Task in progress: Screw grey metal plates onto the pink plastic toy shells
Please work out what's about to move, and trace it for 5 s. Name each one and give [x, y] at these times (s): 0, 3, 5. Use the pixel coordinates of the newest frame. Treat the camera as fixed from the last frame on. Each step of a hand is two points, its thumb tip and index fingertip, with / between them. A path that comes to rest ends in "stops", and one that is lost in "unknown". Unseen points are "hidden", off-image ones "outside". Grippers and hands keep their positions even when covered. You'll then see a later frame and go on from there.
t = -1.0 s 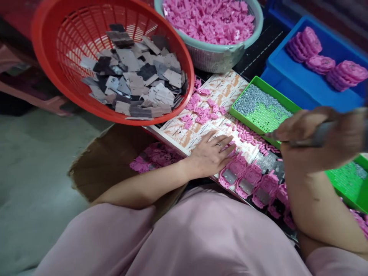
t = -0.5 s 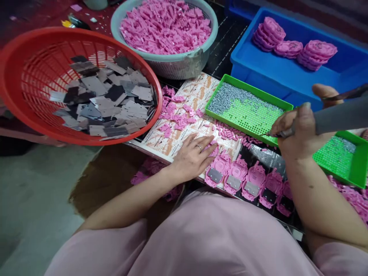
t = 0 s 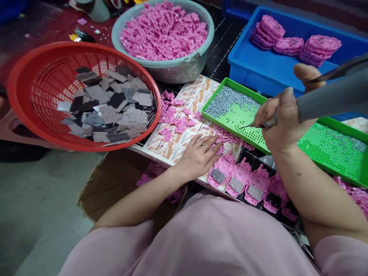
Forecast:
grey electric screwdriver: [316, 103] [282, 94] [279, 165]
left hand: [218, 156]/[221, 145] [233, 176]/[235, 161] [233, 172]/[234, 162]
right hand: [288, 89]/[298, 73] [255, 83]/[263, 81] [257, 158]/[260, 129]

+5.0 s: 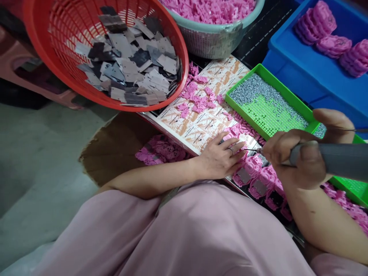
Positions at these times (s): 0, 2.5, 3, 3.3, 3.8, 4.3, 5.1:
grey electric screwdriver: [328, 157] [328, 165] outside outside [367, 114] outside outside
pink toy shell with grey plate: [247, 171] [247, 171] [249, 172] [252, 167] [255, 164] stops
left hand: [242, 163]/[244, 153] [240, 162]/[243, 153] [248, 177]/[253, 158] [253, 180]/[257, 160] [257, 177]/[259, 156] stops
right hand: [299, 147]/[312, 117] [289, 151]/[300, 142] outside [358, 102]/outside [336, 97]/[341, 93] [367, 156]/outside outside

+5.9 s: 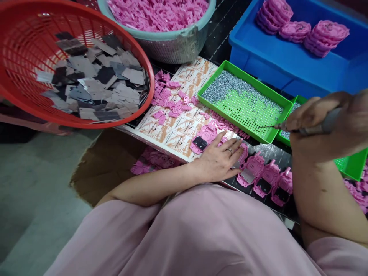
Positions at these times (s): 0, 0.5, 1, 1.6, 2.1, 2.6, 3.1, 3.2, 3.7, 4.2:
grey electric screwdriver: [331, 121] [317, 152] outside [350, 114] [355, 129] [348, 164] outside [351, 120] [337, 120] [341, 121]
pink toy shell with grey plate: [250, 170] [250, 170] [250, 170] [251, 162] stops
left hand: [242, 170]/[242, 150] [241, 169]/[243, 150] [239, 170]/[238, 147] [255, 176]/[255, 156] stops
right hand: [363, 95]/[317, 126] [281, 144]/[294, 132] outside/[348, 144] [319, 99]/[326, 97] outside/[345, 126] [318, 151]/[308, 156] [365, 114]/[358, 101] [323, 105]/[344, 88] [302, 109]/[318, 94] [304, 109]/[319, 95]

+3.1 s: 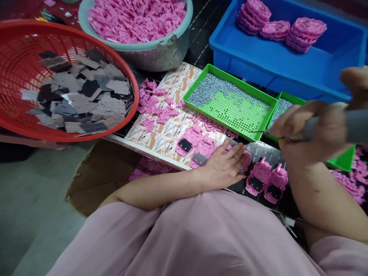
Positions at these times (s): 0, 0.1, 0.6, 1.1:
grey electric screwdriver: [339, 126] [319, 115] [308, 115] [311, 116]
right hand: [326, 109]/[321, 96] [292, 101]/[308, 84] [276, 106]/[289, 91] [277, 107]/[289, 91]

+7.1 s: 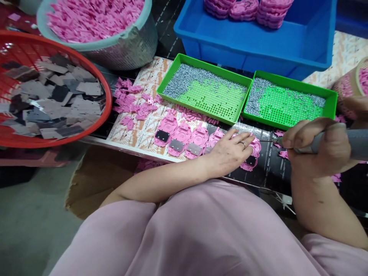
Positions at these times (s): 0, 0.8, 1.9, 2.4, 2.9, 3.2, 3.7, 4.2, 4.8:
grey electric screwdriver: hidden [350, 139] outside outside [347, 139] [331, 135] [359, 158] [336, 165] [331, 142]
pink toy shell with black plate: hidden [233, 139] hidden hidden hidden [233, 145] [234, 147] [235, 149] [233, 153]
left hand: [246, 150]/[246, 150] [250, 152]/[251, 150] [255, 152]/[247, 150] [248, 151]/[247, 151] [251, 153]/[245, 152] [253, 162]/[249, 163] [249, 156]/[246, 155] [243, 153]/[237, 152] [236, 138]/[234, 136]

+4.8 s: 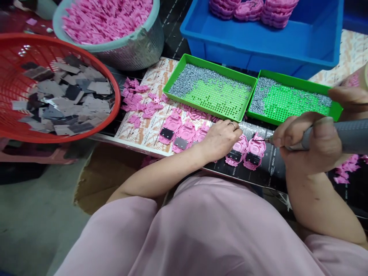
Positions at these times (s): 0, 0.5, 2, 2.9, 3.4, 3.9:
grey electric screwdriver: [339, 137] [316, 126] [330, 123] hidden hidden [286, 62]
left hand: [239, 137]/[237, 135] [240, 136]/[238, 133] [242, 138]/[240, 135] [239, 135]/[239, 134] [239, 138]/[243, 134] [225, 143]/[229, 140]
right hand: [325, 122]/[296, 148] [287, 115]/[290, 100] [300, 109]/[316, 88] unknown

